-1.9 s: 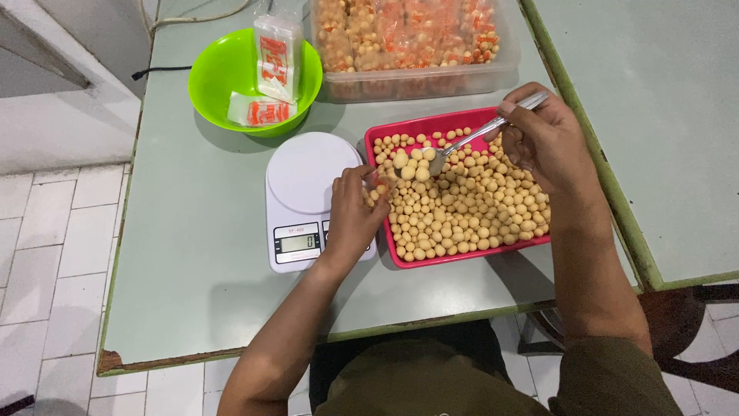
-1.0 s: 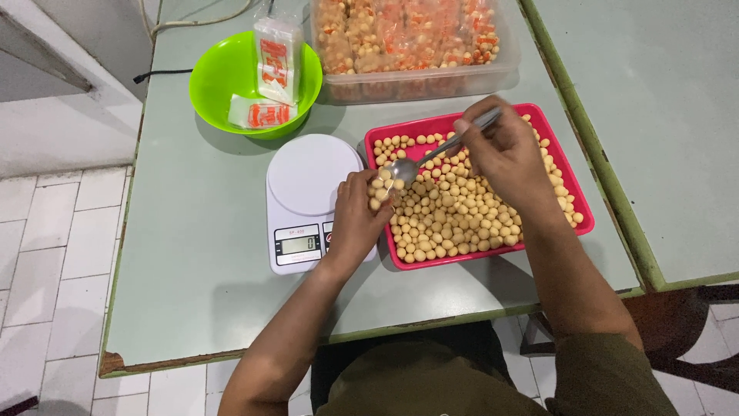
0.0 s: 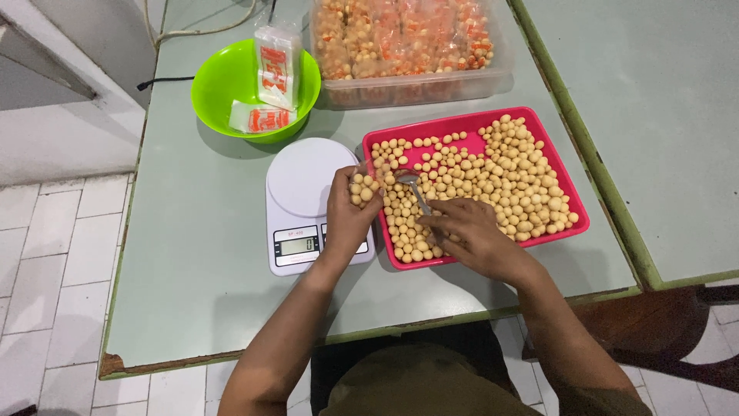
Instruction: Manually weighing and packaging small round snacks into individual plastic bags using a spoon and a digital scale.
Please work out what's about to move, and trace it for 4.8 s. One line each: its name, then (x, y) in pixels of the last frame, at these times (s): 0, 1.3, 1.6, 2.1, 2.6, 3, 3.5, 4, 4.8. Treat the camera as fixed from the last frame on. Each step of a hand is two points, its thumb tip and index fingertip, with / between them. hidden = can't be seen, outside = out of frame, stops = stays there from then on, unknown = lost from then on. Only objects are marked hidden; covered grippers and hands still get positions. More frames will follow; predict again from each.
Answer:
metal spoon: (418, 196) (409, 214) stops
small plastic bag of snacks: (367, 187) (390, 213) (391, 205) (391, 207) (394, 211) (404, 175) (313, 180) stops
left hand: (384, 194)/(365, 170) (386, 192)/(392, 200) (387, 195)/(388, 197) (407, 216)/(397, 198) (410, 224)/(399, 197) (403, 222)/(369, 192) (429, 262)/(417, 234) (427, 271)/(417, 240) (424, 270)/(418, 240)
right hand: (441, 240)/(421, 221) (388, 184)/(381, 182) (386, 187)/(379, 184) (396, 184)/(390, 181) (398, 194)/(395, 179) (405, 153)/(408, 154) (313, 159)/(317, 159) (311, 147)/(334, 150) (322, 149)/(337, 150)

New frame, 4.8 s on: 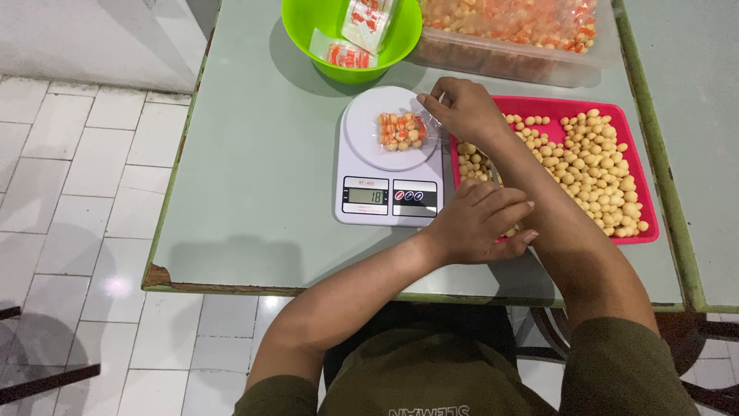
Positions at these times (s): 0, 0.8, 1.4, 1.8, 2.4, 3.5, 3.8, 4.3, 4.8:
metal spoon: (494, 173) (494, 173) (494, 173) (494, 173) (494, 173) (516, 181) (549, 134) (551, 120) (561, 116)
small plastic bag of snacks: (402, 131) (402, 131) (402, 131) (402, 131) (476, 126) (482, 151) (475, 147) (469, 151) (468, 142)
left hand: (533, 241)/(536, 209) (532, 231)/(528, 205) (532, 230)/(527, 206) (528, 232)/(530, 202) (486, 149)/(445, 107) (497, 167)/(487, 141) (491, 159)/(478, 134) (488, 162)/(471, 138) (487, 153)/(471, 130)
right hand: (423, 97)/(433, 103) (424, 100)/(436, 108) (424, 103)/(437, 111) (435, 117)/(435, 111) (490, 103)/(487, 102) (522, 190)/(500, 181) (548, 151)/(535, 139) (577, 109)/(565, 112) (607, 100)/(590, 106)

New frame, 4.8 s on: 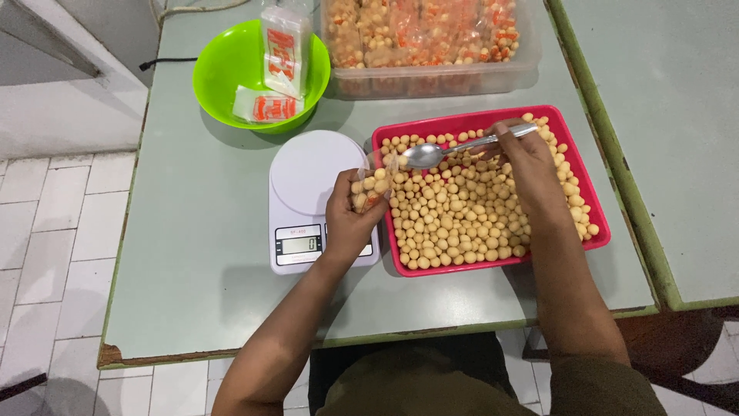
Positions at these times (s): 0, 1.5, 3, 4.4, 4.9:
metal spoon: (460, 147) (457, 145) (414, 224) stops
small plastic bag of snacks: (372, 187) (375, 186) (388, 200) (326, 167) (310, 180)
left hand: (389, 197)/(370, 176) (390, 196)/(372, 178) (402, 220)/(392, 185) (439, 348)/(450, 340) (438, 343)/(448, 331)
right hand: (501, 124)/(490, 130) (485, 126)/(491, 128) (428, 188)/(424, 150) (317, 150)/(324, 157) (323, 152)/(339, 157)

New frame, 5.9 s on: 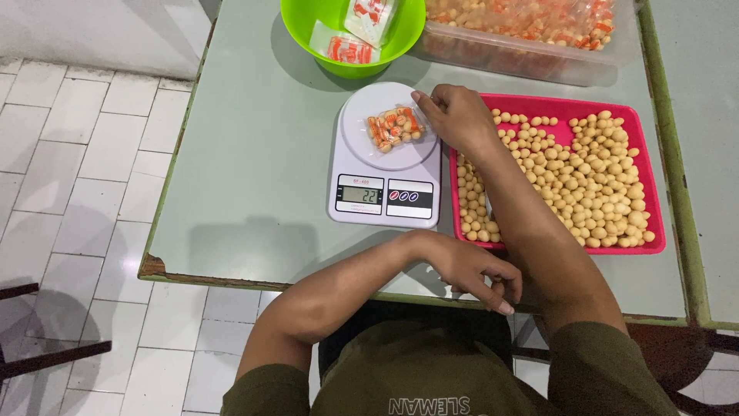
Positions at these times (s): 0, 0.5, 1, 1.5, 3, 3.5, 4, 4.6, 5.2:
small plastic bag of snacks: (395, 127) (405, 120) (493, 152) (499, 167) (509, 168) (681, 17) (605, 24) (607, 26) (595, 28)
left hand: (507, 313)/(510, 303) (515, 298)/(523, 291) (504, 183)/(475, 127) (507, 191)/(496, 151) (517, 189)/(503, 159) (516, 187)/(511, 156) (510, 187)/(507, 163) (508, 180)/(499, 159) (503, 179)/(505, 160)
right hand: (418, 94)/(431, 116) (426, 90)/(432, 96) (515, 116)/(519, 116) (502, 171)/(493, 133) (526, 160)/(519, 139) (703, 4)/(698, 0) (599, 27)/(597, 22) (622, 24)/outside (581, 39)/(589, 54)

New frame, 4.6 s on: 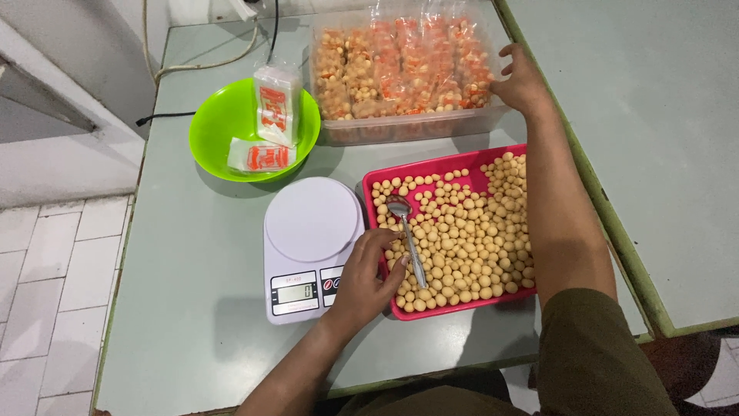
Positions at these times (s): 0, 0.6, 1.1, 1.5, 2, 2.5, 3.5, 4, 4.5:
small plastic bag of snacks: (477, 88) (476, 86) (472, 71) (485, 87) stops
empty clear printed plastic bag: hidden hidden hidden hidden hidden hidden (306, 190) (398, 263) (405, 266)
left hand: (406, 261)/(396, 241) (403, 259)/(400, 242) (403, 262)/(398, 244) (381, 247)/(369, 230) (417, 347)/(413, 320) (391, 394)/(407, 335) (307, 247)/(294, 231) (390, 242)/(392, 241) (397, 244)/(390, 248)
right hand: (487, 84)/(500, 58) (463, 100)/(478, 107) (463, 91)/(470, 88) (438, 230)/(432, 219) (307, 178)/(305, 167) (238, 173)/(240, 154) (290, 150)/(285, 149) (398, 235)/(397, 246) (410, 256)/(411, 241)

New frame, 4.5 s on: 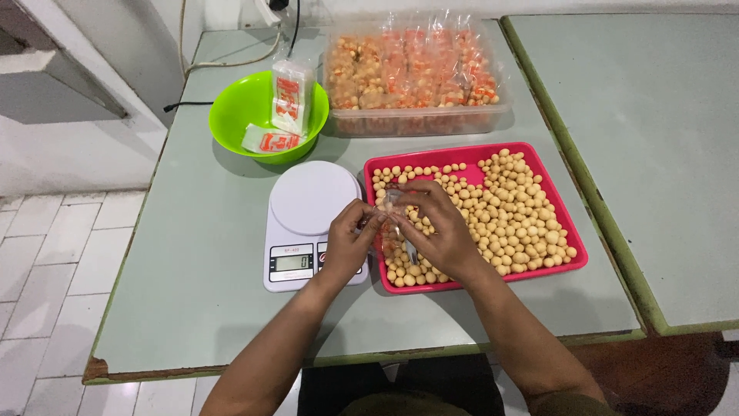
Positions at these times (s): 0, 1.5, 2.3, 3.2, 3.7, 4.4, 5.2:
metal spoon: (406, 237) (406, 237) (406, 237) (406, 237) (417, 198) (432, 180) (513, 169)
empty clear printed plastic bag: (390, 231) (393, 206) (387, 203) (364, 219) stops
left hand: (385, 214)/(380, 219) (374, 206)/(377, 204) (387, 224)/(349, 186) (389, 228)/(368, 200) (390, 231)/(366, 201) (387, 228)/(363, 202) (389, 224)/(366, 201)
right hand: (394, 218)/(395, 202) (416, 203)/(407, 197) (409, 198)/(392, 189) (422, 234)/(405, 233) (417, 239)/(403, 232) (452, 174)/(439, 180) (552, 154)/(550, 153)

